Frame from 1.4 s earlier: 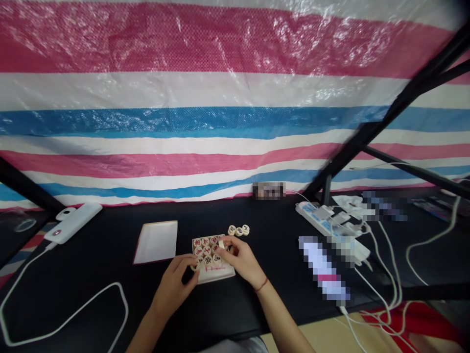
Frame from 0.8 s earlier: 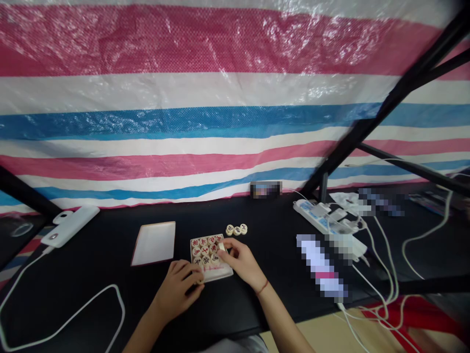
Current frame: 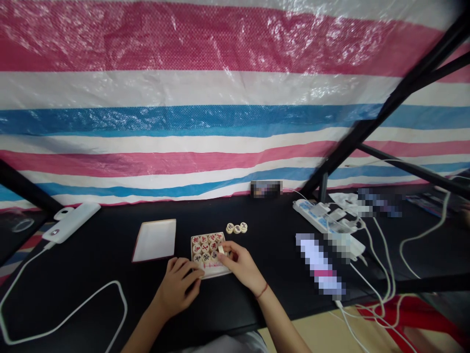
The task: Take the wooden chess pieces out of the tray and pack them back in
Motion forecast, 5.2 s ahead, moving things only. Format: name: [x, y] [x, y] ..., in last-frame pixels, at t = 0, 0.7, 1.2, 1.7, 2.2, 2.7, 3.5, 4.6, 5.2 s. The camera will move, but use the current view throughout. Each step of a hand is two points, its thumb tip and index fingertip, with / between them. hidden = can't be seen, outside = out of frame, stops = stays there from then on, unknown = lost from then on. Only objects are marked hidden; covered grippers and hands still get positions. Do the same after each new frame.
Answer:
round wooden chess piece, black character: [221, 249] [209, 267] [197, 269] [198, 267] hidden hidden hidden hidden hidden
round wooden chess piece, black character: [230, 227] [230, 227] [230, 227] [229, 227] [208, 248] [222, 242] [222, 253] [216, 256] hidden
round wooden chess piece, black character: [230, 230] [230, 230] [230, 230] [216, 243] [200, 256] [198, 262] [208, 267] hidden hidden
left hand: [196, 277]/[204, 275] [192, 276]/[199, 276] [192, 277]/[197, 266] [199, 272]/[203, 258] [202, 261]/[202, 244] [199, 264]/[204, 258] [209, 271]/[210, 269] [207, 270]/[210, 258] [216, 267]/[215, 262]
right hand: [218, 255]/[218, 249] [209, 275]/[205, 266] [200, 275]/[195, 270] [230, 227]/[225, 222] [210, 247]/[208, 240] [220, 241]/[219, 239] [219, 255]/[218, 253] [220, 251]/[215, 250] [237, 231]/[231, 227]

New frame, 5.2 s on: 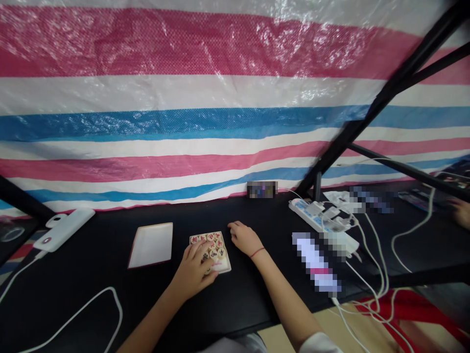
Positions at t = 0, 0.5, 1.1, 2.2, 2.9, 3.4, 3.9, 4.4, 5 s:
round wooden chess piece, black character: [233, 230] [215, 250] [211, 268] hidden hidden hidden hidden hidden hidden
left hand: [214, 269]/[213, 265] [214, 261]/[214, 243] [215, 268]/[216, 270] [217, 276]/[218, 272] [214, 274]/[217, 268] [210, 272]/[215, 259] [211, 272]/[214, 258] [218, 275]/[221, 260] [224, 271]/[224, 254]
right hand: [235, 233]/[228, 229] [217, 251]/[215, 244] [225, 252]/[225, 248] [227, 255]/[226, 252] [230, 264]/[223, 257] [227, 267]/[223, 263] [219, 267]/[216, 267] [237, 237]/[235, 230] [236, 233]/[233, 227]

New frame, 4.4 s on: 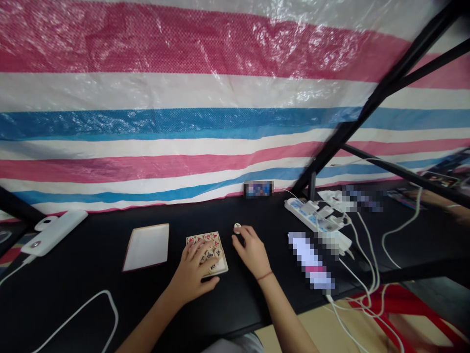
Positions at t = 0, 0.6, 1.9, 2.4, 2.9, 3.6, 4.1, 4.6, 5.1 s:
yellow printed box lid with white inside: [147, 246] [147, 246] [147, 246] [147, 246] [147, 246] [147, 246] [147, 246] [147, 245] [184, 227]
round wooden chess piece, black character: [237, 227] [235, 232] [236, 248] [225, 262] [222, 266] [222, 265] [220, 259] [220, 259] hidden
left hand: [215, 276]/[217, 261] [220, 272]/[221, 255] [222, 268]/[223, 270] [214, 273]/[221, 262] [211, 272]/[219, 262] [213, 269]/[219, 262] [206, 272]/[205, 250] [166, 252]/[164, 246] [162, 240]/[167, 238]
right hand: [233, 238]/[232, 231] [232, 234]/[229, 228] [232, 247]/[233, 244] [226, 268]/[219, 260] [223, 269]/[217, 267] [224, 266]/[219, 267] [226, 271]/[220, 255] [222, 257]/[220, 242] [211, 244]/[216, 226]

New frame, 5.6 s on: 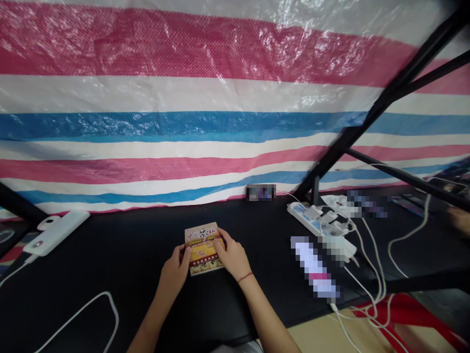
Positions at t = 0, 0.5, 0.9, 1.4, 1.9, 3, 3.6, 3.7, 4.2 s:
yellow printed box lid with white inside: [203, 244] [205, 251] [203, 241] [199, 233] stops
square tray of wooden chess pieces: [206, 252] [205, 255] [203, 245] [199, 237] hidden hidden hidden hidden hidden
left hand: [188, 248]/[188, 248] [190, 260]/[189, 257] [185, 251]/[185, 244] [183, 243]/[183, 237] [178, 232]/[180, 239] [181, 236]/[177, 247] stops
right hand: [218, 240]/[218, 230] [221, 255]/[222, 241] [215, 249]/[219, 233] [210, 239]/[214, 224] [220, 221]/[219, 224] [219, 226]/[219, 230] stops

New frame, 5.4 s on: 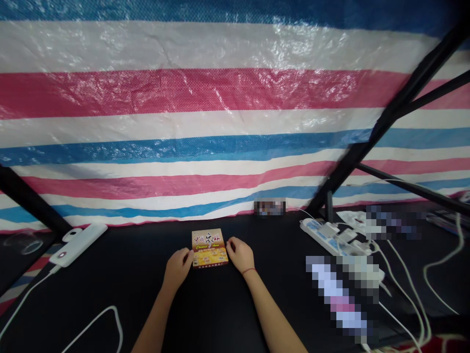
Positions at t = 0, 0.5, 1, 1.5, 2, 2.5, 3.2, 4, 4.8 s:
yellow printed box lid with white inside: [209, 248] [209, 248] [209, 248] [209, 248] [206, 244] [170, 251] [164, 253] stops
round wooden chess piece, red character: hidden hidden hidden hidden hidden hidden [196, 236] [191, 241] [206, 239]
left hand: [191, 251]/[187, 263] [192, 251]/[188, 263] [192, 252]/[188, 263] [191, 250]/[192, 244] [191, 252]/[193, 243] [161, 247]/[152, 235] [184, 251]/[187, 243] [193, 240]/[193, 238] [201, 238]/[201, 239]
right hand: [230, 243]/[229, 247] [230, 243]/[229, 248] [230, 243]/[229, 248] [230, 241]/[227, 243] [221, 241]/[220, 237] [183, 247]/[177, 247] [224, 242]/[219, 244] [219, 249]/[216, 253] [215, 242]/[211, 234]

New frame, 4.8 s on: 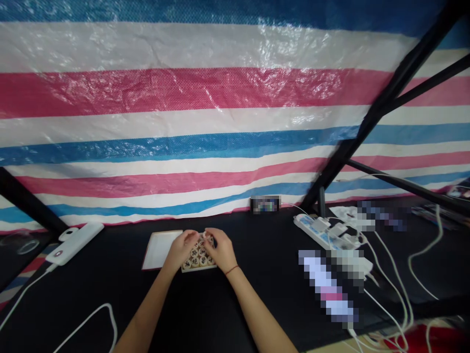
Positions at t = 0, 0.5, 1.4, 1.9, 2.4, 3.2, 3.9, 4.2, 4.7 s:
round wooden chess piece, red character: [201, 235] [230, 228] stops
round wooden chess piece, red character: hidden hidden [188, 238] [199, 238] [237, 227] [229, 223] stops
left hand: [196, 235]/[196, 235] [187, 235]/[185, 240] [188, 237]/[188, 240] [198, 235]/[198, 236] [183, 234]/[185, 229] [186, 235]/[188, 238] [183, 234]/[185, 233] [194, 236]/[192, 239] [199, 233]/[199, 234]
right hand: [210, 238]/[206, 230] [229, 229]/[229, 226] [223, 234]/[219, 233] [202, 244]/[199, 237] [237, 226]/[235, 225] [230, 227]/[228, 224] [228, 226]/[229, 221] [213, 235]/[214, 234] [207, 240]/[207, 232]

